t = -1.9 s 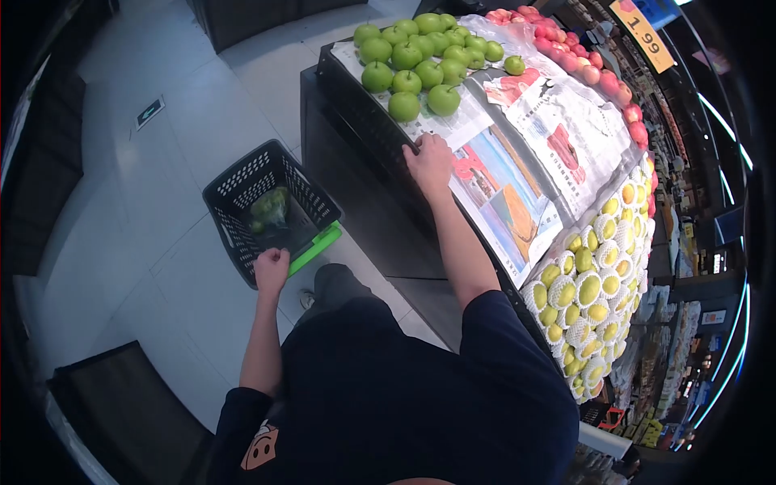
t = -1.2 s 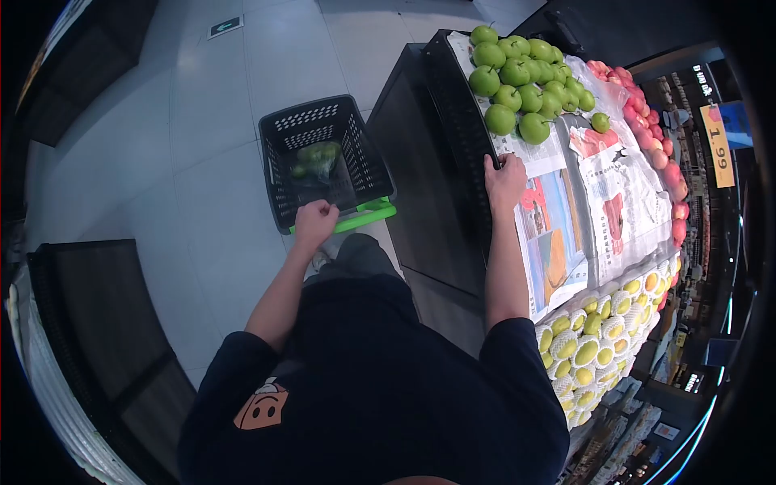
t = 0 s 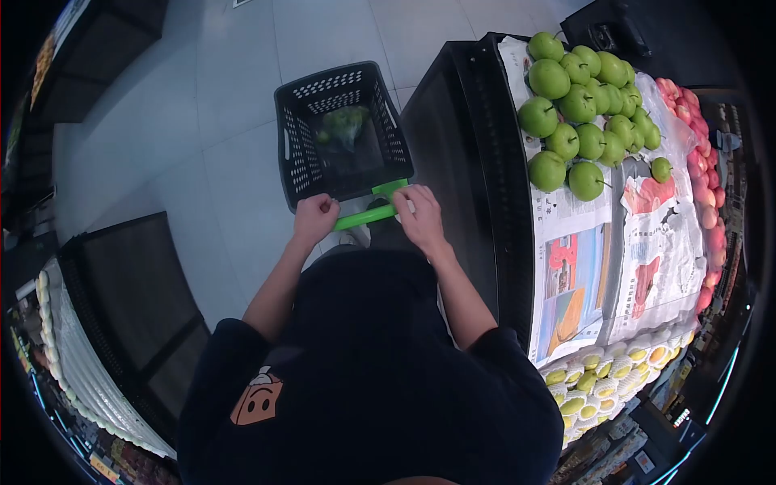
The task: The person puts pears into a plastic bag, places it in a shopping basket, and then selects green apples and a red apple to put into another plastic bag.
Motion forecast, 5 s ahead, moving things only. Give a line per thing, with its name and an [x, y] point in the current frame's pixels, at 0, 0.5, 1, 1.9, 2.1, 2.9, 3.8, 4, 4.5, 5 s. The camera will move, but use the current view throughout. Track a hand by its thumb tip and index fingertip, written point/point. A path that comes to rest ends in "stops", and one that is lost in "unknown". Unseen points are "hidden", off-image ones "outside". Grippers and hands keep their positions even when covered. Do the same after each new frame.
black shopping basket with green handle: [343, 136] [349, 119] [339, 116] [341, 137] [345, 140] [335, 138] [340, 137] [340, 124] stops
clear plastic bag: [343, 129] [350, 114] [345, 109] [330, 118] [330, 118] [332, 116] [311, 111] [282, 127] [418, 370] [559, 430]
left hand: [336, 203]/[330, 211] [322, 188]/[321, 197] [322, 184]/[319, 190] [292, 171]/[274, 165] [291, 165]/[283, 164] [286, 170]/[282, 168] [290, 166]/[273, 158] [280, 168]/[273, 153] [258, 290]/[274, 294] [603, 430]/[589, 433]
right hand: [398, 196]/[400, 195] [368, 189]/[371, 196] [364, 185]/[369, 192] [369, 173]/[370, 177] [368, 156]/[370, 160] [345, 131]/[349, 139] [332, 131]/[328, 142] [318, 142]/[309, 161] [496, 431]/[462, 417] [572, 456]/[561, 447]

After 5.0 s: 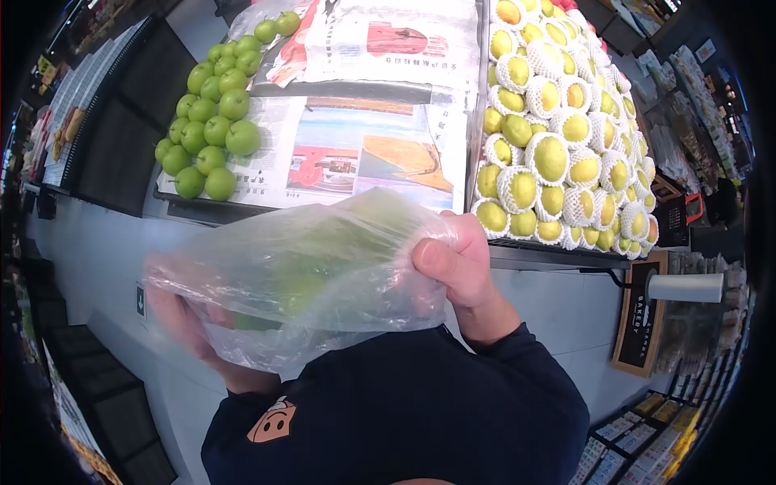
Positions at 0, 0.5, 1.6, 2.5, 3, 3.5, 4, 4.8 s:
clear plastic bag: [309, 276] [370, 153] [315, 103] [347, 128] [358, 133] [349, 126] [342, 128] [335, 132]
green apple: hidden hidden [318, 130] [329, 136] [335, 153] [323, 148] [304, 154] [265, 164]
left hand: [154, 268]/[187, 274] [259, 71]/[281, 64] [290, 118]/[295, 93] [310, 154]/[331, 121] [323, 182]/[339, 129] [327, 177]/[323, 125] [290, 173]/[303, 131] [275, 180]/[261, 146]
right hand: [422, 247]/[391, 269] [450, 166]/[426, 190] [428, 164]/[427, 175] [347, 215]/[347, 136] [349, 186]/[360, 139] [346, 196]/[358, 147] [346, 196]/[357, 153] [347, 200]/[359, 156]

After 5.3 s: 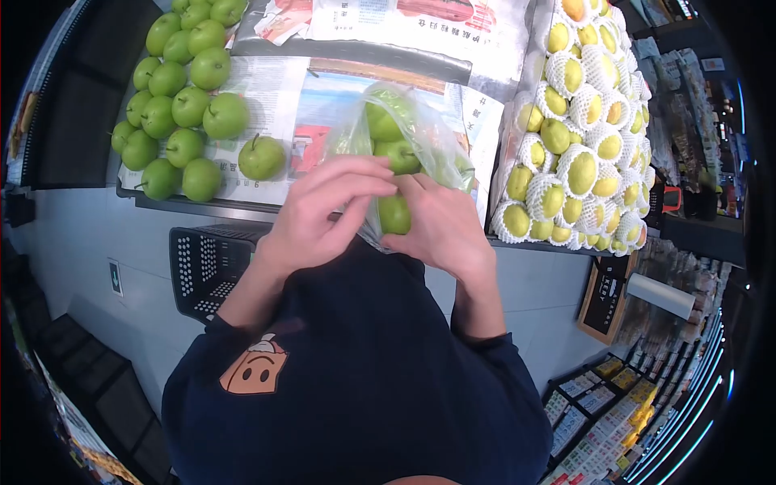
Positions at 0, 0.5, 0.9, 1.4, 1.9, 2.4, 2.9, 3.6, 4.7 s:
clear plastic bag: [400, 152] [398, 153] [394, 157] [393, 155] [384, 154] [399, 157] [405, 156] [408, 157] [389, 143]
green apple: [396, 213] [395, 209] [385, 207] [327, 167] [255, 65] stops
green apple: [388, 116] [388, 116] [388, 116] [388, 116] [388, 116] [388, 116] [385, 111] [385, 109] [290, 88]
left hand: [363, 200]/[388, 178] [386, 236]/[404, 168] [380, 241]/[392, 173] [340, 206]/[319, 130] [264, 83]/[242, 47] [363, 129]/[370, 109] [373, 127]/[395, 89] [377, 133]/[394, 87] [303, 99]/[270, 48]
right hand: [394, 240]/[399, 186] [411, 208]/[416, 166] [427, 184]/[427, 154] [409, 192]/[411, 160] [407, 190]/[410, 162] [408, 190]/[410, 164] [397, 191]/[395, 163] [403, 189]/[401, 161] [410, 187]/[410, 154]

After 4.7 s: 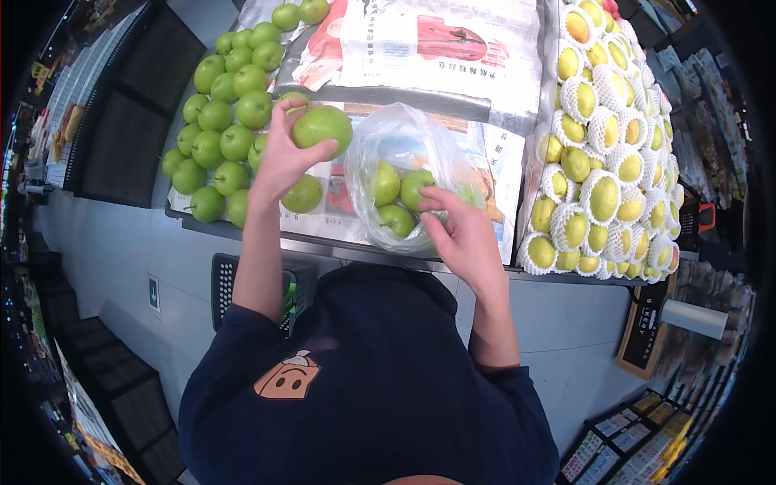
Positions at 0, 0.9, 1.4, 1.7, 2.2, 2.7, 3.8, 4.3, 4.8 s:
clear plastic bag: [410, 179] [428, 196] stops
green apple: [323, 131] [330, 108] stops
green apple: [420, 190] [447, 204] [435, 207] [387, 197] [333, 168] [319, 155] [318, 165] stops
green apple: hidden hidden hidden [422, 189] [422, 189] [418, 190] [460, 216] [406, 225] [383, 118]
left hand: [333, 141]/[304, 95] [429, 220]/[442, 176] [442, 238]/[436, 163] [348, 189]/[393, 170] [333, 176]/[320, 136] [323, 172]/[326, 140] [394, 227]/[396, 193] [398, 248]/[395, 186] [355, 234]/[341, 185]
right hand: [429, 219]/[428, 189] [473, 232]/[482, 209] [458, 241]/[475, 205] [458, 232]/[465, 206] [450, 216]/[454, 199] [420, 209]/[426, 175] [503, 220]/[458, 192] [407, 268]/[440, 180] [367, 140]/[410, 71]

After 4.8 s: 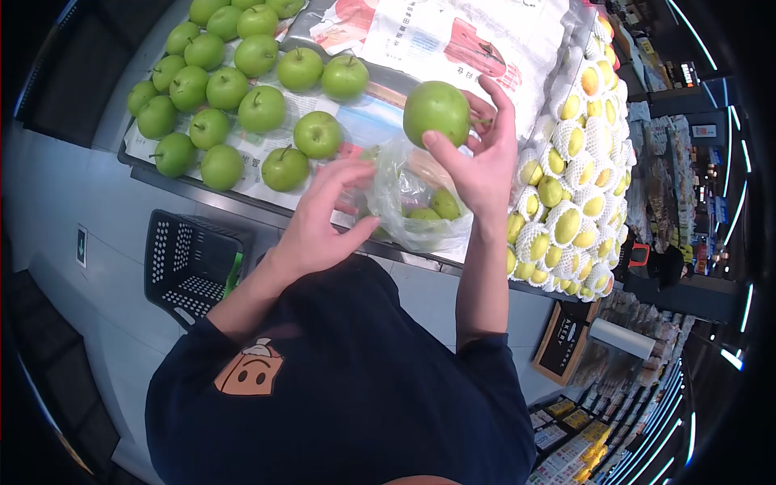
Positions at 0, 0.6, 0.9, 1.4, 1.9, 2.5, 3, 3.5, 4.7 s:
clear plastic bag: [415, 194] [415, 194] [415, 194] [419, 201] [427, 202] [467, 219] [502, 228] [502, 228] [476, 227]
green apple: [436, 115] [389, 96] stops
green apple: [423, 222] [423, 222] [423, 222] [424, 230] [429, 230] [463, 239] [485, 232] [389, 217] [422, 205]
green apple: [382, 213] [382, 213] [382, 213] [382, 213] [382, 213] [420, 222] [432, 225] [448, 229] [437, 237]
green apple: [377, 167] [377, 167] [377, 167] [377, 167] [384, 163] [441, 188] [460, 196] [486, 207] [486, 207]
left hand: [372, 223]/[373, 169] [320, 245]/[330, 223] [350, 248]/[363, 223] [399, 248]/[394, 229] [405, 219]/[406, 160] [435, 230]/[439, 189] [457, 265]/[462, 207] [389, 230]/[360, 188] [403, 233]/[418, 210]
right hand: [427, 135]/[477, 82] [398, 94]/[419, 68] [440, 190]/[432, 185] [426, 250]/[420, 207] [433, 248]/[423, 207] [459, 254]/[456, 218] [504, 215]/[459, 200] [457, 240]/[458, 222] [435, 260]/[441, 217]

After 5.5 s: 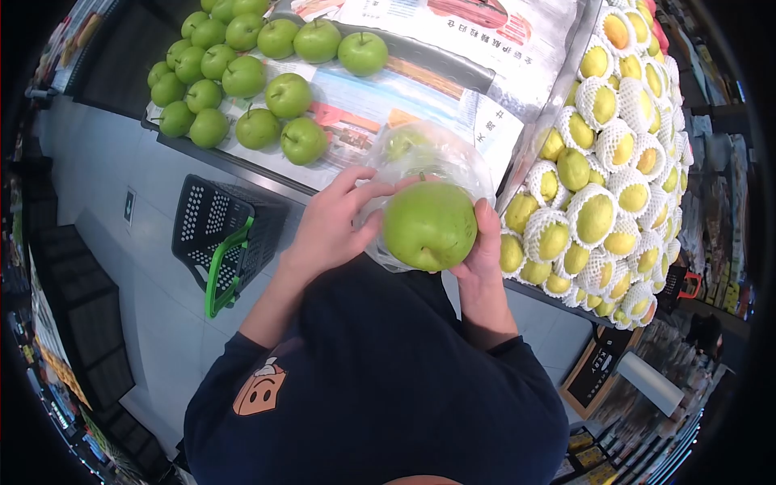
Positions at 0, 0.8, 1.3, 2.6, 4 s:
clear plastic bag: [427, 179] [428, 191] [428, 191] [430, 196] [415, 198]
green apple: [429, 226] [349, 164] [345, 96] [336, 107] [336, 107]
green apple: hidden hidden [457, 180] [424, 196] [400, 65]
left hand: [376, 215]/[390, 188] [361, 203]/[343, 114] [345, 122]/[342, 74] [369, 198]/[384, 158] [380, 232]/[366, 208]
right hand: [488, 197]/[413, 176] [420, 212]/[419, 187] [433, 179]/[441, 161] [470, 187]/[410, 169] [402, 85]/[416, 43]

